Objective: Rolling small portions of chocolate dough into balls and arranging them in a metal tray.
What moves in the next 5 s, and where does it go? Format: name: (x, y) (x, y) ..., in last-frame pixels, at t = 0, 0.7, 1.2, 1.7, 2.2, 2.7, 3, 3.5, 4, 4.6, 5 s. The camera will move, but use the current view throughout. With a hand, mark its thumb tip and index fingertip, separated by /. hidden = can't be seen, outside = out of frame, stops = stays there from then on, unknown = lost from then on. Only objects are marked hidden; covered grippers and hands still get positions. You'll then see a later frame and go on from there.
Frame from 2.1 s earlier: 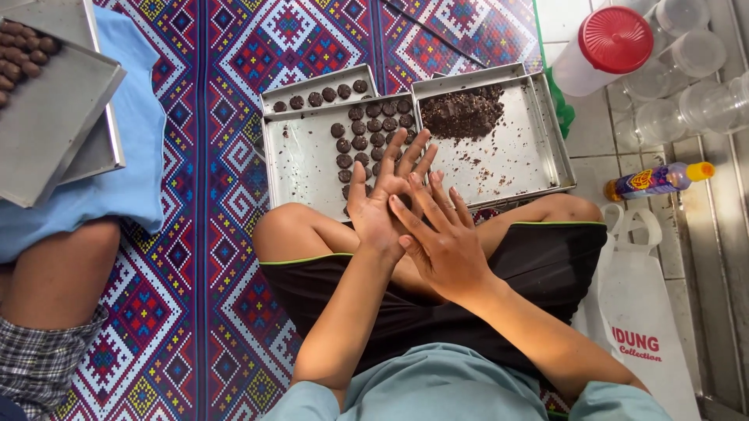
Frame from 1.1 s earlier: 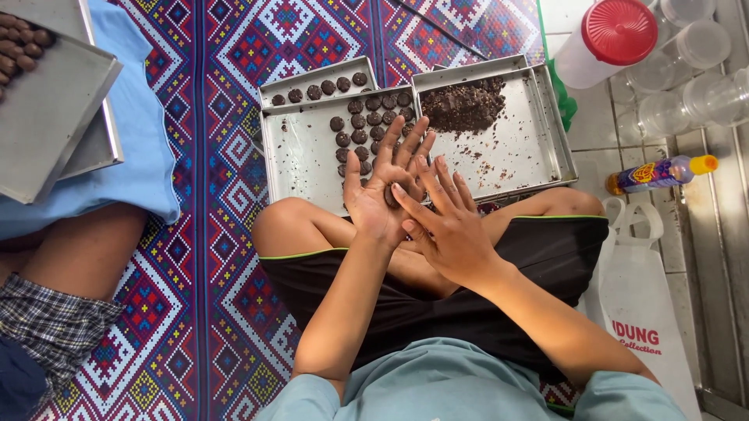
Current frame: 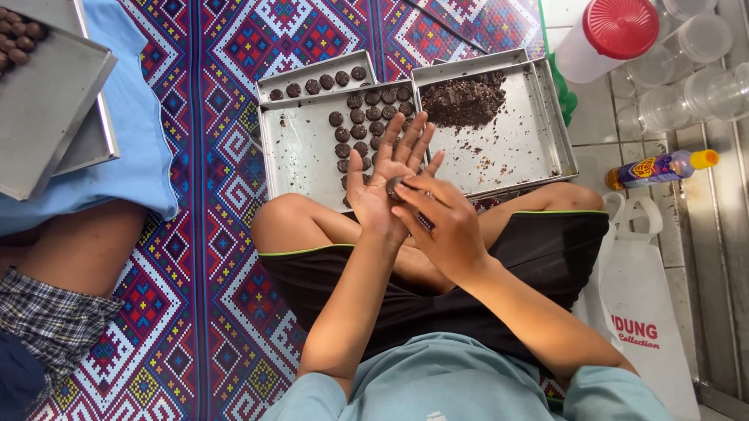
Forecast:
chocolate dough ball: (396, 189) (389, 192) (394, 192) (401, 196) (419, 184) (404, 178) (343, 135) (327, 102) (326, 94) (336, 97) (339, 97)
left hand: (351, 153)/(398, 115) (343, 155)/(393, 117) (350, 152)/(396, 118) (366, 156)/(406, 134) (413, 173)/(420, 165) (402, 179)/(399, 167) (354, 137)/(355, 130) (327, 104)/(329, 102) (330, 98)/(332, 93) (345, 103)/(334, 95) (345, 110)/(336, 100)
right hand: (395, 210)/(395, 189) (399, 216)/(389, 184) (401, 203)/(399, 170) (402, 208)/(396, 185) (425, 177)/(417, 175) (410, 181)/(408, 172) (427, 186)/(422, 181) (438, 196)/(432, 193) stops

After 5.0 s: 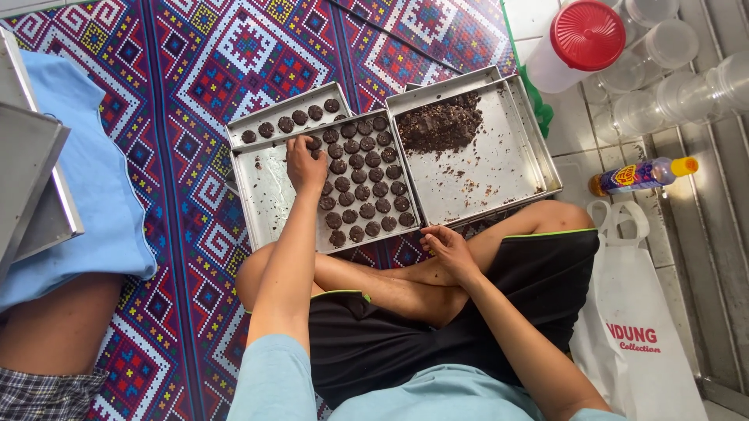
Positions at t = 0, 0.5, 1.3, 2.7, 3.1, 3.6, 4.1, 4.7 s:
left hand: (322, 153)/(311, 144) (325, 157)/(313, 152) (323, 158)/(310, 147) (326, 177)/(313, 170) (423, 232)/(425, 216) (424, 238)/(429, 228) (426, 232)/(424, 233) (425, 232)/(423, 234)
right hand: (427, 235)/(421, 231) (427, 235)/(421, 230) (428, 234)/(422, 228) (434, 225)/(430, 220) (464, 154)/(469, 137) (455, 148)/(458, 136) (455, 151)/(454, 149) (451, 175)/(454, 168)

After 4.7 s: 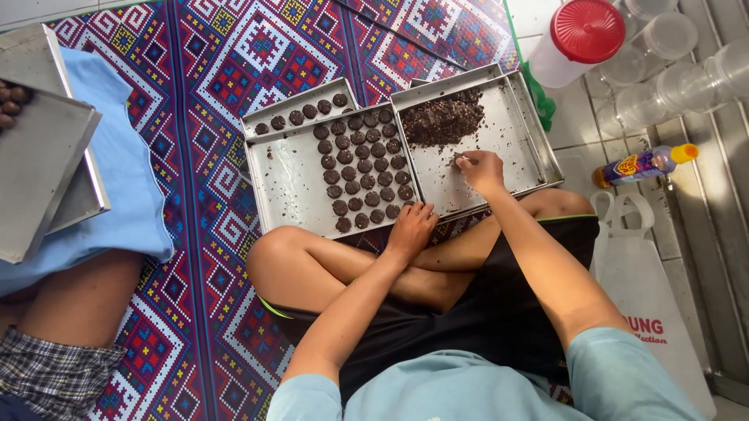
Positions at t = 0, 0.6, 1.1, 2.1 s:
small lump of chocolate dough: (461, 163) (452, 164) (450, 166) (445, 179)
right hand: (459, 164)/(463, 158) (452, 170)/(453, 165) (452, 171)/(450, 169) (444, 180)/(443, 172)

